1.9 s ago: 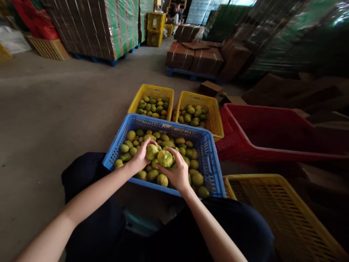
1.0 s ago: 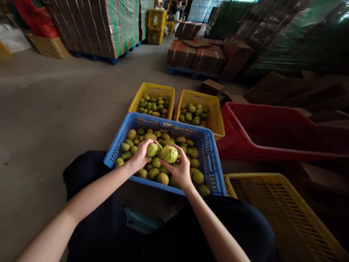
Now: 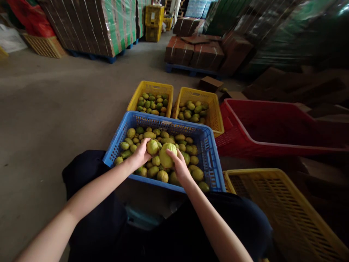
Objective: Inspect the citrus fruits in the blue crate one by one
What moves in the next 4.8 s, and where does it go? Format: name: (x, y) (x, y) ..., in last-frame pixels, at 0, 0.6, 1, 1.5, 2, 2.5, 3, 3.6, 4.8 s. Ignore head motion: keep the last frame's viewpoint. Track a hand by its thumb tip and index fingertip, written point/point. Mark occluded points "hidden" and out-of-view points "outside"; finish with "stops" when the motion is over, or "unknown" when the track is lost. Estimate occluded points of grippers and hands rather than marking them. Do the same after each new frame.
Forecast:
large bumpy green lemon: (168, 154) (167, 153) (166, 152) (169, 156) (172, 161) (172, 158) (171, 155) (170, 160) (170, 160)
left hand: (152, 136)/(153, 139) (150, 135)/(153, 143) (152, 135)/(155, 139) (151, 136)/(153, 137) (150, 134)/(154, 140) (146, 138)/(151, 139) (149, 137)/(157, 139) (154, 138)/(154, 139) (149, 153)/(145, 151)
right hand: (166, 149)/(167, 149) (160, 159)/(166, 145) (162, 156)/(167, 146) (177, 148)/(169, 151) (175, 150)/(170, 152) (177, 146)/(170, 146) (173, 146)/(168, 146) (174, 146)/(165, 146) (172, 150)/(167, 153)

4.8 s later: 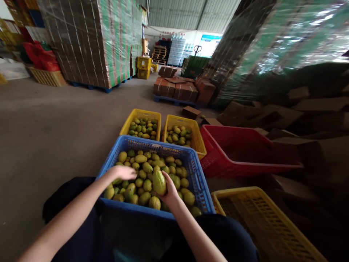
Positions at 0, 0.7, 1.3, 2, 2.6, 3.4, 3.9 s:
large bumpy green lemon: (159, 182) (178, 155) hidden hidden hidden hidden hidden
large yellow lemon: hidden hidden hidden hidden (137, 165) (180, 165) (179, 164)
left hand: (139, 175)/(136, 173) (131, 176)/(131, 173) (125, 183)/(124, 180) (140, 163)/(143, 155) (140, 170)/(138, 163) unknown
right hand: (161, 171)/(157, 175) (180, 153)/(177, 152) (177, 159)/(176, 155) (193, 157)/(193, 156) (188, 160)/(188, 158) (183, 155)/(179, 158) (181, 156)/(178, 158)

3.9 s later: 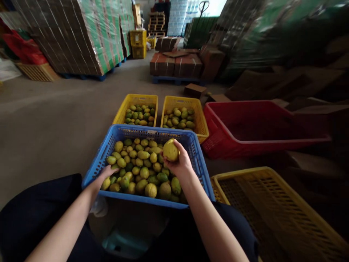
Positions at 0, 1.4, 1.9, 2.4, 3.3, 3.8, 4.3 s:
large yellow lemon: (171, 151) (165, 156) (164, 155) (165, 151) (148, 164) (145, 167) (149, 165)
right hand: (173, 142)/(169, 145) (167, 147)/(163, 150) (165, 146)/(162, 150) (162, 145)/(167, 144) (138, 173)/(144, 155) (141, 162)/(147, 155) (152, 159)/(150, 159)

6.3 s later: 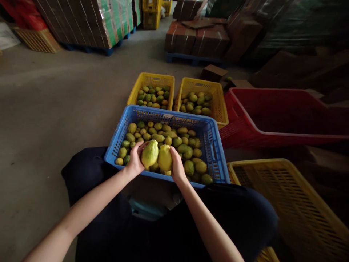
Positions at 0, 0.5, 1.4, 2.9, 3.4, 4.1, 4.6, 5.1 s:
large yellow lemon: (165, 158) (162, 159) (167, 154) (188, 133) (186, 133) (178, 141) (173, 145) (175, 142)
pear-shaped green-yellow lemon: (150, 154) (148, 152) (153, 156) (168, 132) (165, 130) (161, 139) (159, 143) (157, 133)
left hand: (144, 141)/(149, 142) (143, 145)/(147, 146) (157, 145)/(156, 145) (174, 142)/(171, 125) (165, 136)/(161, 124) unknown
right hand: (170, 147)/(163, 148) (165, 150)/(158, 153) (164, 150)/(166, 145) (184, 135)/(186, 125) (188, 133)/(186, 130) (172, 147)/(177, 133) (168, 149)/(173, 138) unknown

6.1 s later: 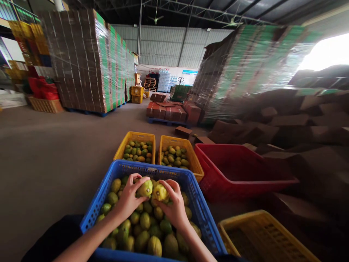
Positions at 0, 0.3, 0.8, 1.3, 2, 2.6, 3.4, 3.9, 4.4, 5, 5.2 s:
large yellow lemon: (160, 192) (163, 187) (160, 187) (161, 200) (162, 198) (163, 201) (163, 198) (143, 228) (166, 206) (144, 249) (151, 223)
pear-shaped green-yellow lemon: (145, 188) (144, 180) (143, 183) (138, 192) (136, 192) (134, 191) (134, 189) (131, 185) (138, 197) hidden hidden
left hand: (147, 196)/(148, 180) (146, 192)/(140, 175) (139, 179)/(142, 176) (134, 185)/(143, 182) (134, 182)/(140, 176) (131, 183)/(139, 177) (131, 179)/(139, 174) (131, 176)/(139, 175) (131, 185)/(139, 188) (130, 180)/(135, 184) (126, 179)/(131, 181)
right hand: (156, 199)/(158, 182) (159, 196)/(164, 182) (165, 188)/(159, 182) (165, 188)/(157, 191) (167, 189)/(160, 184) (164, 190)/(158, 184) (166, 188)/(160, 187) (140, 210)/(140, 214) (167, 192)/(165, 196) (135, 233)/(136, 237) (147, 207)/(146, 212)

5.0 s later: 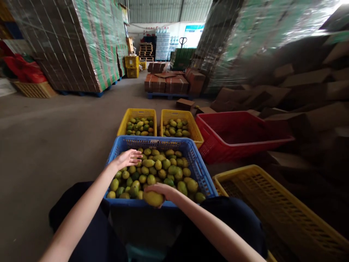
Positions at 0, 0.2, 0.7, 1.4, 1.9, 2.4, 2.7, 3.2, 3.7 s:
large yellow lemon: (153, 197) (158, 181) hidden hidden hidden hidden hidden hidden hidden
ridged oval yellow lemon: hidden hidden hidden (149, 162) (125, 146) (123, 150) (126, 145) (128, 147) (125, 150)
left hand: (136, 151)/(141, 153) (132, 150)/(137, 151) (135, 158)/(137, 161) (154, 166)/(153, 162) (126, 138)/(133, 136) (118, 144)/(124, 140) (119, 141)/(124, 135) (121, 142)/(128, 137) (118, 145)/(123, 140)
right hand: (145, 188)/(146, 191) (153, 170)/(152, 173) (188, 143)/(185, 143) (194, 144)/(191, 141) (183, 149)/(179, 145) (155, 161)/(157, 156) (154, 164)/(155, 157) (153, 166)/(157, 157) unknown

